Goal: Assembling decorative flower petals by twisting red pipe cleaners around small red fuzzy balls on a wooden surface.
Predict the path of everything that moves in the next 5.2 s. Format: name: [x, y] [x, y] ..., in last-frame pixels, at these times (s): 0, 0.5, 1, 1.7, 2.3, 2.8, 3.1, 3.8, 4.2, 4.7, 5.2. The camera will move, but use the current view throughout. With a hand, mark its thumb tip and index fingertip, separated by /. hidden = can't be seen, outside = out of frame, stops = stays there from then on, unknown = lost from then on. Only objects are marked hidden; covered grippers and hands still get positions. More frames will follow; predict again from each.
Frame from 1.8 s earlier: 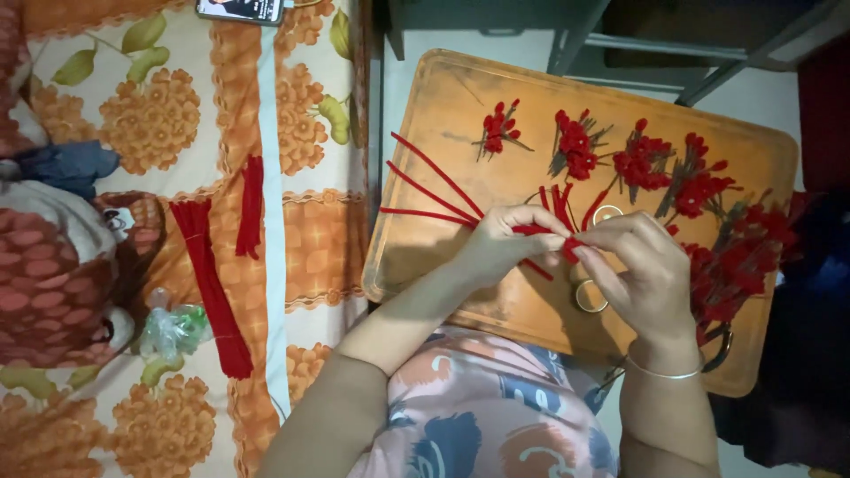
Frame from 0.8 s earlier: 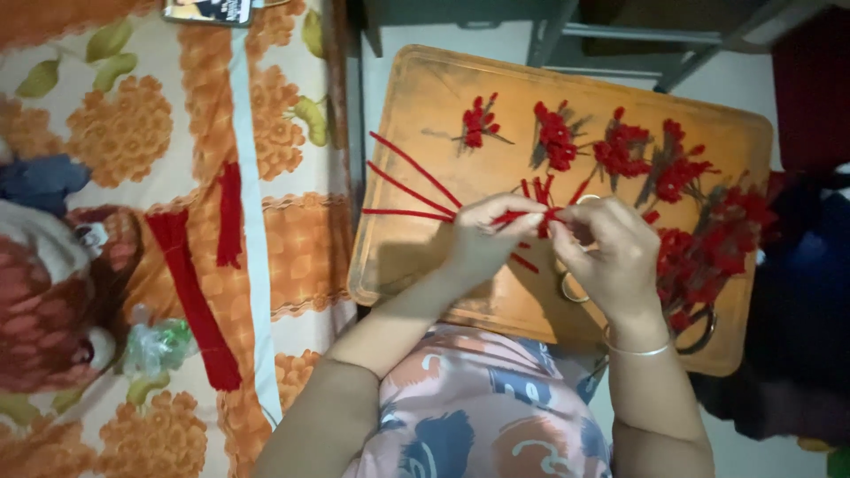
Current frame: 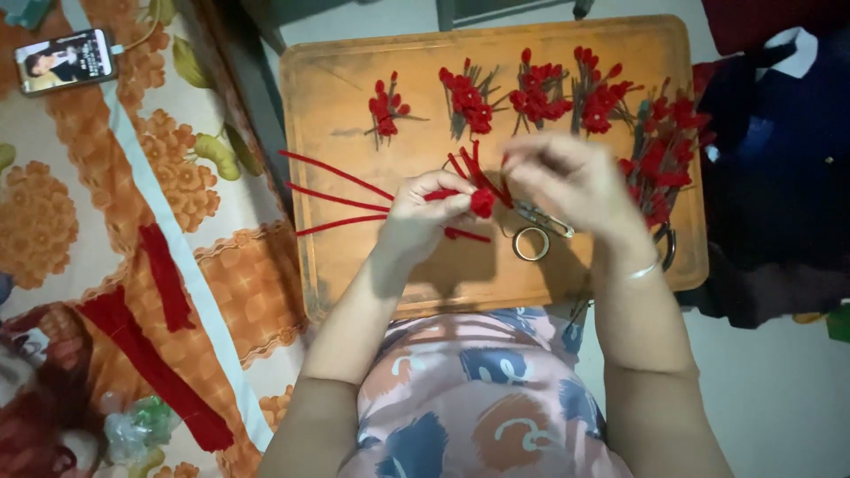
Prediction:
red pipe cleaner flower: [481, 202] [442, 200] [441, 202] [472, 203] [491, 207] [492, 208] [491, 208] [493, 209] [495, 209] [493, 210] [481, 212]
small white bead: hidden hidden hidden [529, 177] [507, 212] [497, 210] [499, 211] [501, 212] [495, 211] [488, 210] [482, 210]
left hand: [469, 198]/[469, 188] [432, 198]/[434, 191] [432, 200]/[433, 193] [461, 203]/[462, 193] [479, 207]/[484, 197] [482, 204]/[486, 194] [480, 207]/[485, 197] [482, 209]/[485, 196] [486, 210]/[489, 195] [485, 210]/[487, 197] [473, 210]/[476, 198]
right hand: [510, 166]/[503, 152] [533, 160]/[533, 156] [533, 163]/[536, 157] [527, 179]/[532, 162] [516, 207]/[511, 210] [506, 208]/[499, 206] [514, 207]/[507, 201] [508, 209]/[509, 207] [505, 208]/[504, 210] [501, 206]/[499, 210] [508, 223]/[505, 216]

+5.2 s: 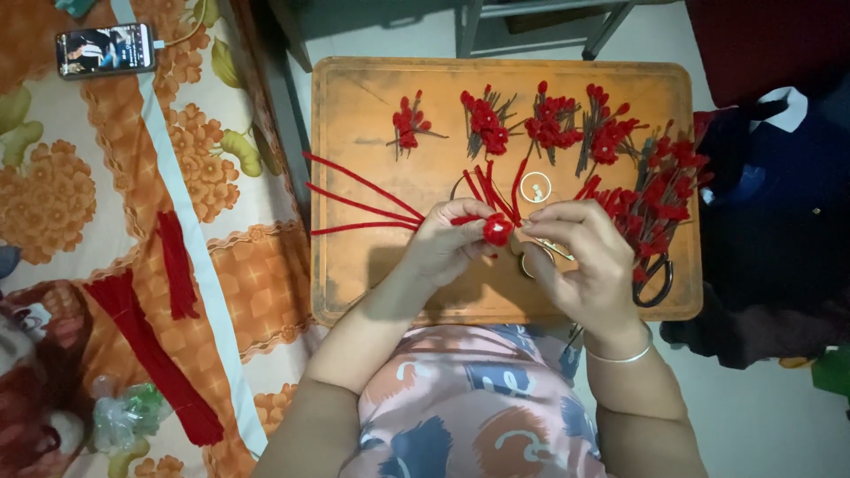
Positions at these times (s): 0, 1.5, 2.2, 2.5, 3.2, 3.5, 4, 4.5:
red pipe cleaner flower: [497, 230] [503, 228] [502, 229] [500, 233] [513, 227] [499, 231] [510, 219] [512, 224]
left hand: [489, 226]/[492, 216] [501, 230]/[505, 224] [488, 218]/[484, 218] [499, 231]/[498, 231] [503, 229]/[511, 227] [499, 223]/[496, 241] [504, 224]/[492, 225] [501, 220]/[512, 219]
right hand: [525, 237]/[523, 230] [506, 233]/[511, 221] [501, 239]/[511, 233] [496, 239]/[498, 240] [512, 230]/[521, 227] [503, 240]/[512, 232] [509, 229]/[516, 222] [503, 238]/[509, 206]

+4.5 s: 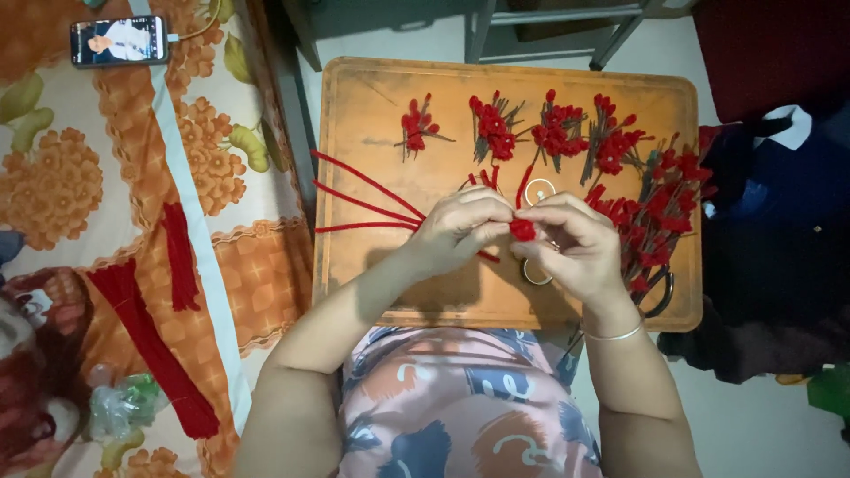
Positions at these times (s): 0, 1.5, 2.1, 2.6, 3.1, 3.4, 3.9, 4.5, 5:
red pipe cleaner flower: [522, 230] [514, 229] [512, 217] [517, 209] [524, 216] [509, 228] [506, 227] [505, 226] [476, 186]
left hand: [511, 226]/[522, 225] [511, 239]/[512, 230] [507, 218]/[497, 217] [504, 207]/[503, 205] [482, 212]/[492, 184] [526, 246]/[524, 205] [508, 239]/[509, 214] [503, 231]/[502, 218] [472, 186]/[467, 179]
right hand: [512, 243]/[520, 213] [518, 238]/[524, 230] [513, 222]/[514, 219] [517, 214]/[521, 195] [510, 214]/[516, 202] [511, 226]/[517, 220] [507, 234]/[513, 223] [502, 231]/[506, 229] [477, 193]/[478, 179]

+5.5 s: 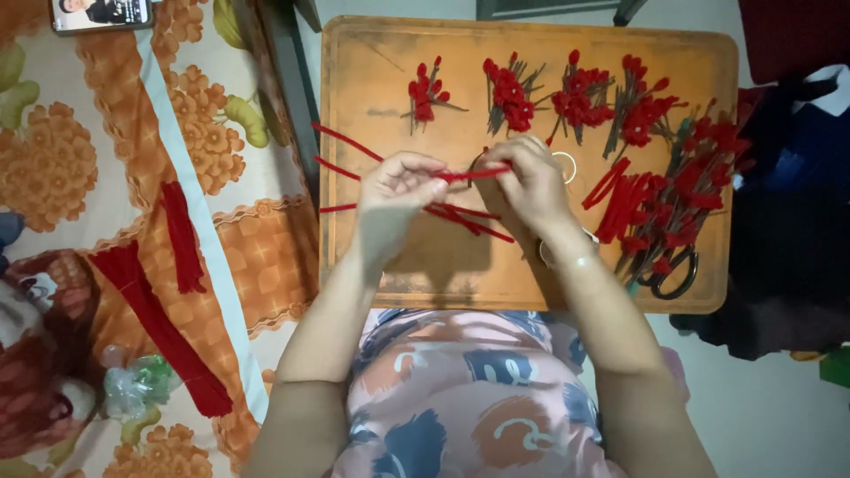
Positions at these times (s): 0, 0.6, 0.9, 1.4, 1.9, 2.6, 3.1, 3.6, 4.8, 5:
red pipe cleaner flower: [445, 177] [454, 190] [505, 190] [512, 201] [514, 195] [519, 188] [520, 184] [511, 171] [330, 83] [311, 71]
roll of brown floral tape: [552, 252] [552, 252] [552, 252] [552, 252] [552, 252] [552, 252] [552, 252] [552, 252] [550, 232] [555, 234]
left hand: [445, 183]/[439, 162] [454, 193]/[449, 179] [507, 197]/[503, 185] [519, 217]/[517, 191] [530, 213]/[529, 190] [531, 200]/[531, 195] [531, 197]/[525, 196] [513, 184]/[515, 190] [341, 102]/[346, 101] [329, 93]/[325, 84]
right hand: [490, 159]/[486, 162] [489, 162]/[489, 155] [514, 195]/[519, 180] [526, 202]/[530, 193] [534, 198]/[539, 191] [535, 194]/[541, 192] [540, 193]/[533, 199] [524, 198]/[519, 190] [532, 265]/[536, 253] [536, 268]/[546, 265]

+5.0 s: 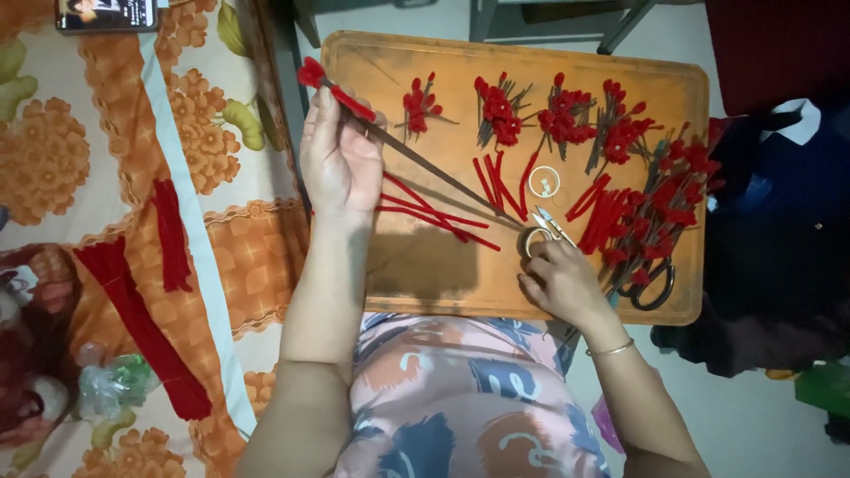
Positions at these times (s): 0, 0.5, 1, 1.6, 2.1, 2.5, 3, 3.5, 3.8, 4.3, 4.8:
red pipe cleaner flower: [312, 74] [338, 61] [501, 171] [503, 173] [509, 172] [509, 166] [509, 170] [504, 161] [519, 176] [525, 173] [540, 179]
left hand: [329, 95]/[325, 87] [358, 89]/[351, 66] [503, 186]/[504, 182] [506, 190]/[502, 199] [514, 182]/[512, 185] [513, 179]/[518, 175] [517, 177]/[518, 178] [510, 178]/[510, 181] [522, 189]/[523, 188] stops
right hand: [521, 276]/[530, 273] [528, 280]/[551, 280] [513, 199]/[526, 177] [517, 184]/[515, 187] [519, 190]/[521, 187] [520, 185]/[522, 185] [525, 175]/[530, 174] [517, 180]/[517, 181] [526, 192]/[535, 181] [528, 175]/[527, 157] [540, 182]/[541, 178]

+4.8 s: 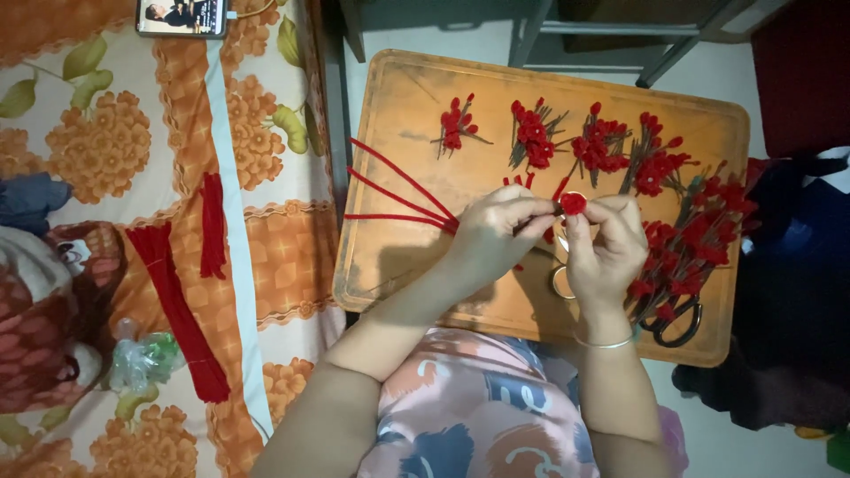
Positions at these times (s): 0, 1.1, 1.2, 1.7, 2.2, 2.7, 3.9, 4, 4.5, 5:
red pipe cleaner flower: [572, 203] [575, 236] [575, 239] [577, 234] [565, 239] [569, 242] [572, 245] [572, 242] [570, 234] [574, 245]
left hand: [548, 214]/[553, 208] [553, 229]/[556, 235] [549, 233]/[555, 236] [555, 235]/[558, 240] [542, 233]/[552, 237] [552, 239]/[557, 246] [551, 248]/[550, 246] [551, 247]/[555, 249] [545, 245]/[543, 254] [546, 248]/[546, 257]
right hand: [572, 206]/[573, 202] [547, 229]/[571, 239] [548, 234]/[573, 243] [545, 238]/[568, 238] [550, 233]/[562, 237] [541, 240]/[564, 245] [545, 246]/[563, 250] [543, 243]/[560, 247] [552, 238]/[561, 241] [545, 245]/[565, 249]

